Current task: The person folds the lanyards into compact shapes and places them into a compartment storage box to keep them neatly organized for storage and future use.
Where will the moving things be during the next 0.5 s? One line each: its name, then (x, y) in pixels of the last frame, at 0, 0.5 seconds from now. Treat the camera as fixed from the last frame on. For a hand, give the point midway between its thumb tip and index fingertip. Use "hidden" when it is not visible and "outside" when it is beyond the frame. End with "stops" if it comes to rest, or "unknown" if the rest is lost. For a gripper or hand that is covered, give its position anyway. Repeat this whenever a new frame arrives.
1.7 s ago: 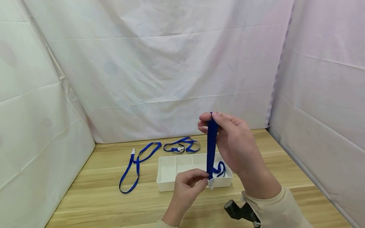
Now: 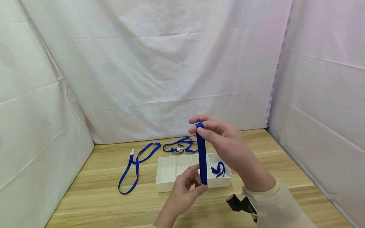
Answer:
blue lanyard with white clip: (202, 155) (189, 158)
left hand: (208, 177) (199, 174)

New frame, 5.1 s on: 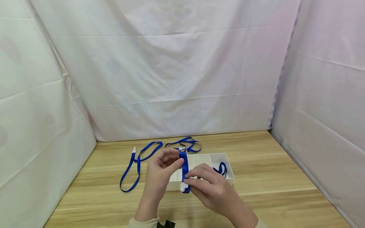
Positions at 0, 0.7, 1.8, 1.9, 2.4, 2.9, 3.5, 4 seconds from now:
blue lanyard with white clip: (185, 172) (195, 172) (207, 159) (208, 157) (205, 158) (204, 166) (203, 172) (201, 173)
left hand: (182, 158) (193, 167) (184, 160) (181, 160) (171, 161) stops
right hand: (186, 186) (195, 174) (207, 161) (209, 159) (206, 159) (203, 168) (204, 175) (203, 173)

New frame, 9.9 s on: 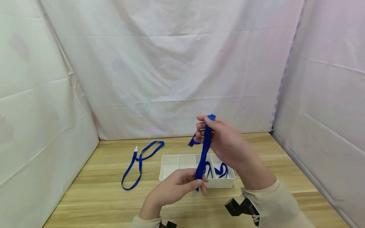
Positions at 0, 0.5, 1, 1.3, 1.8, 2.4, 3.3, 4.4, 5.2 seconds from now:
blue lanyard with white clip: (206, 147) (207, 170) (190, 184) (191, 184) (194, 180) (195, 179) (196, 177) (206, 177) (189, 183)
left hand: (205, 184) (195, 193) (194, 178) (195, 166) (197, 168) (201, 171) (197, 174) (177, 179) (198, 175)
right hand: (200, 121) (214, 155) (202, 182) (196, 172) (192, 162) (200, 169) (199, 166) (207, 175) (196, 174)

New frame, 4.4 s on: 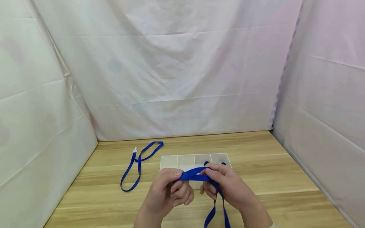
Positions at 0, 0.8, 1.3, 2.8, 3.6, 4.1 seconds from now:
blue lanyard with white clip: (205, 179) (187, 186) (191, 186) (200, 183) (200, 171) (240, 160)
left hand: (175, 181) (196, 177) (201, 179) (202, 164) (195, 165) (190, 175)
right hand: (206, 177) (195, 176) (197, 172) (206, 171) (220, 169) (287, 162)

